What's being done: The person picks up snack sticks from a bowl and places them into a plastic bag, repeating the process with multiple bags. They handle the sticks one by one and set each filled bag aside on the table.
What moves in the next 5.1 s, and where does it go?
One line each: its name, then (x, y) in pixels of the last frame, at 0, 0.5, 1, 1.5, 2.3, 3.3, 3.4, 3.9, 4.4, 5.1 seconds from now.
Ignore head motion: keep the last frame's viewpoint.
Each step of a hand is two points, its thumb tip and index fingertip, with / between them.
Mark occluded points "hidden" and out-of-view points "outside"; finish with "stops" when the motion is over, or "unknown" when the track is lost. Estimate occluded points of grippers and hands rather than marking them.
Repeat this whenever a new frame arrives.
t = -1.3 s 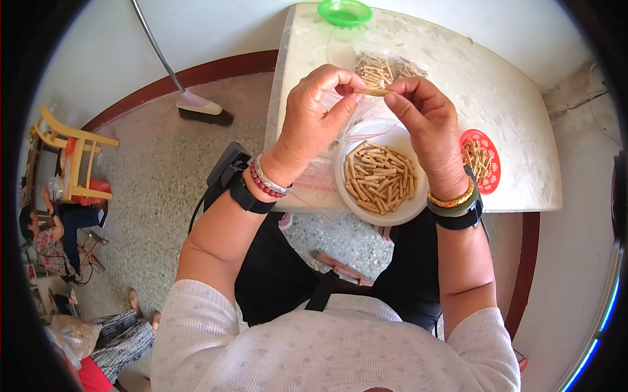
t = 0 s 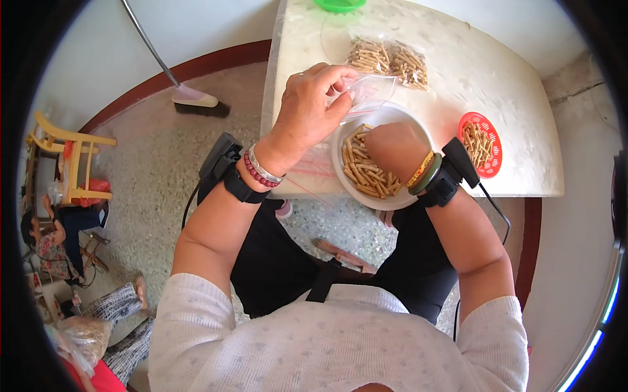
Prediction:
clear zip plastic bag: (359, 98) (357, 97) (358, 110) (360, 111) stops
tan snack stick: hidden (368, 136) (376, 92) (393, 88) hidden (403, 251) (399, 251) (376, 252) hidden hidden
left hand: (348, 93)/(355, 76) (353, 92)/(355, 77) (359, 99)/(357, 91) (363, 102)/(361, 90) (324, 207)/(328, 204) (360, 242)/(364, 238) (362, 242)/(366, 238) (373, 255)/(374, 255) (370, 250)/(372, 255) (374, 253)/(375, 257)
right hand: (380, 151)/(382, 151) (374, 127)/(366, 122) (388, 95)/(383, 84) (388, 98)/(387, 88) (443, 239)/(434, 240) (409, 253)/(403, 257) (406, 251)/(400, 256) (379, 252)/(382, 250) stops

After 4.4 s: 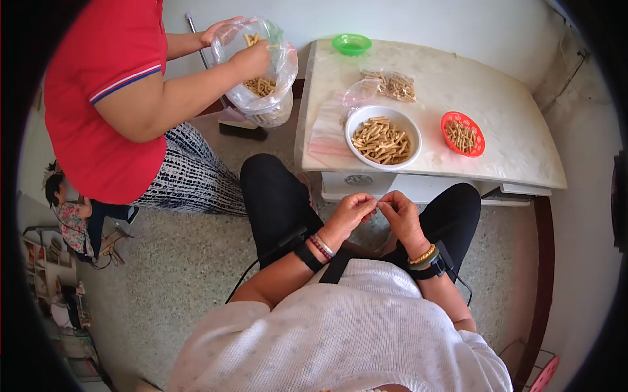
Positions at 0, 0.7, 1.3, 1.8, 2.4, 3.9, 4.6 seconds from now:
tan snack stick: hidden hidden hidden hidden (403, 111) (369, 70) (356, 89)
left hand: (374, 199)/(377, 206) (378, 201)/(380, 208) (380, 197)/(383, 202) (384, 192)/(388, 199) (348, 88)/(341, 84) (361, 75)/(360, 73) (350, 79)/(350, 83)
right hand: (379, 204)/(381, 204) (382, 205)/(383, 204) (388, 201)/(388, 197) (394, 197)/(393, 192) (412, 104)/(406, 98) (368, 74)/(367, 67) (359, 93)/(363, 90)

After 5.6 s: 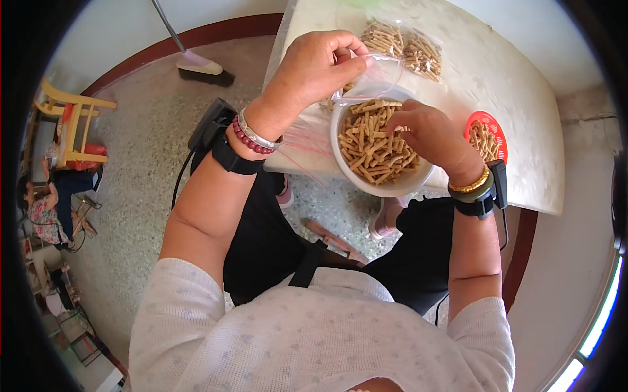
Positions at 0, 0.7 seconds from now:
right hand: (404, 130)/(393, 130) (413, 126)/(409, 120)

